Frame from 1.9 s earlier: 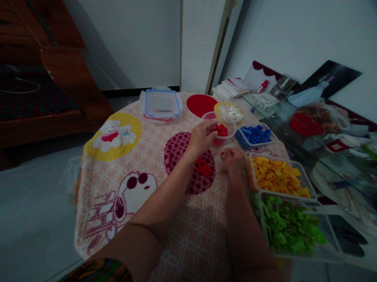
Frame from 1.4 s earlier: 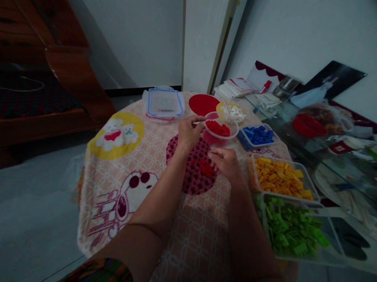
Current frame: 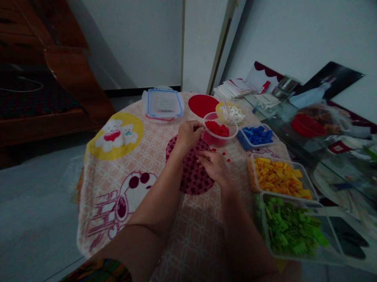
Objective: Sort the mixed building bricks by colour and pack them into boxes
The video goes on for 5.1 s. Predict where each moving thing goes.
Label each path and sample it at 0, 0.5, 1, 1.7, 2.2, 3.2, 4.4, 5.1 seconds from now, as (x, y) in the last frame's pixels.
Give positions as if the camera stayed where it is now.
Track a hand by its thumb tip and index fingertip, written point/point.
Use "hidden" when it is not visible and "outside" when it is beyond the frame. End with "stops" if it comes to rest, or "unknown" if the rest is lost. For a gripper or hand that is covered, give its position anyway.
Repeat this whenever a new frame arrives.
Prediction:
small pile of red bricks: (209, 156) (215, 161) stops
long thin red brick: hidden hidden (220, 151) (212, 129) hidden hidden hidden hidden
left hand: (201, 130)/(205, 131) (205, 152)/(211, 152) (212, 150)/(216, 149) (212, 131)/(214, 129) (207, 143)/(211, 145) (218, 138)/(220, 136) (215, 153)/(217, 154) (218, 151)/(220, 153)
right hand: (198, 158)/(193, 156) (235, 152)/(232, 147) (235, 152)/(231, 146) (233, 152)/(230, 146) (233, 152)/(230, 147) stops

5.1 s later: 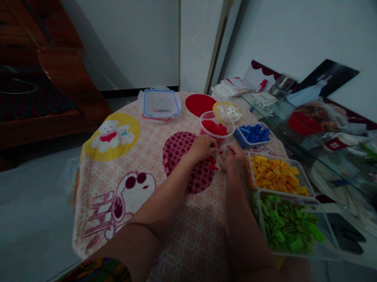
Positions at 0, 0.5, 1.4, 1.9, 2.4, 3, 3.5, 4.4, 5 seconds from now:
left hand: (215, 150)/(217, 152) (216, 134)/(218, 133) (214, 133)/(216, 133) (212, 150)/(216, 151) (204, 148)/(208, 148) (220, 153)/(225, 153) (217, 131)/(216, 130) (201, 150)/(203, 150) (202, 153)/(204, 154)

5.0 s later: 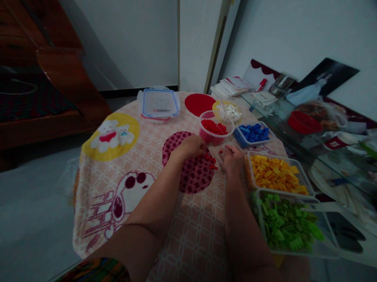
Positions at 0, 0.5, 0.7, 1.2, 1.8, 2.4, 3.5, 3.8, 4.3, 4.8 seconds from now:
left hand: (202, 153)/(204, 153) (208, 143)/(211, 146) (211, 146)/(213, 149) (215, 146)/(219, 149) (215, 146)/(218, 148) (210, 133)/(215, 127) (201, 160)/(203, 161) (205, 154)/(205, 152) (204, 155)/(208, 157) (214, 145)/(214, 147)
right hand: (227, 150)/(223, 147) (226, 150)/(222, 147) (226, 150)/(222, 147) (220, 149)/(215, 147) (219, 149)/(215, 151) stops

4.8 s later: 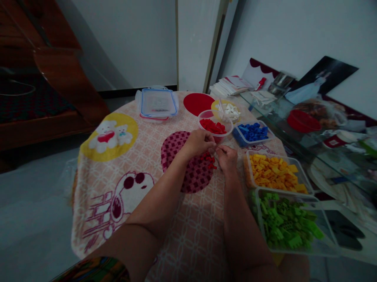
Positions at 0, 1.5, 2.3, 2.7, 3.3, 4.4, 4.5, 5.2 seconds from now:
left hand: (213, 145)/(213, 146) (215, 131)/(213, 133) (192, 127)/(194, 134) (195, 135)/(195, 138) stops
right hand: (217, 148)/(213, 150) (217, 149)/(213, 151) (223, 150)/(219, 151) (220, 153)/(217, 155) (223, 135)/(221, 131) (219, 151)/(216, 154) (217, 145)/(215, 146) (221, 139)/(217, 139)

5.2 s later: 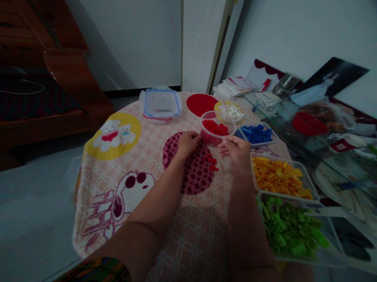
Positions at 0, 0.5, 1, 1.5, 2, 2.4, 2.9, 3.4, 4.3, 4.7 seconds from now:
small red brick: hidden (214, 159) (215, 146) (214, 146) (215, 146) (215, 146) (218, 145) (219, 140) hidden hidden
left hand: (199, 138)/(200, 140) (198, 138)/(200, 140) (213, 149)/(215, 149) (212, 150)/(213, 152) (212, 150)/(213, 152) (218, 151)/(214, 151) (220, 149)/(215, 150) (209, 148)/(212, 148) (218, 145)/(213, 150) (216, 146)/(212, 149)
right hand: (223, 141)/(220, 140) (217, 163)/(214, 164) (216, 149)/(217, 147) (214, 150)/(212, 149) (214, 150)/(213, 150) (216, 147)/(216, 149) (219, 145)/(219, 147) (219, 144)/(220, 142) (214, 144)/(211, 141) (216, 142)/(217, 142)

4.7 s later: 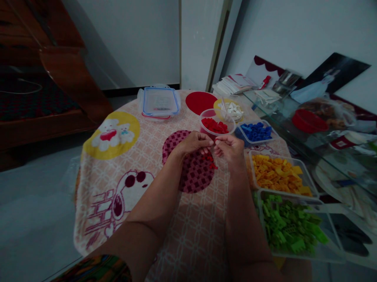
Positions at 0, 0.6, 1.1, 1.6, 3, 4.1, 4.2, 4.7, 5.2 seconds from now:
left hand: (215, 144)/(212, 147) (209, 163)/(215, 165) (208, 165)/(216, 168) (209, 161)/(214, 161) (203, 151)/(208, 153) (205, 149)/(206, 152) (205, 149)/(207, 152) (205, 154)/(207, 155) (204, 153)/(208, 155)
right hand: (215, 141)/(216, 140) (227, 134)/(231, 120) (229, 133)/(233, 119) (223, 136)/(219, 137) (225, 132)/(227, 122) (209, 153)/(209, 154) (209, 152)/(210, 153) (221, 135)/(222, 130) (221, 136)/(219, 135)

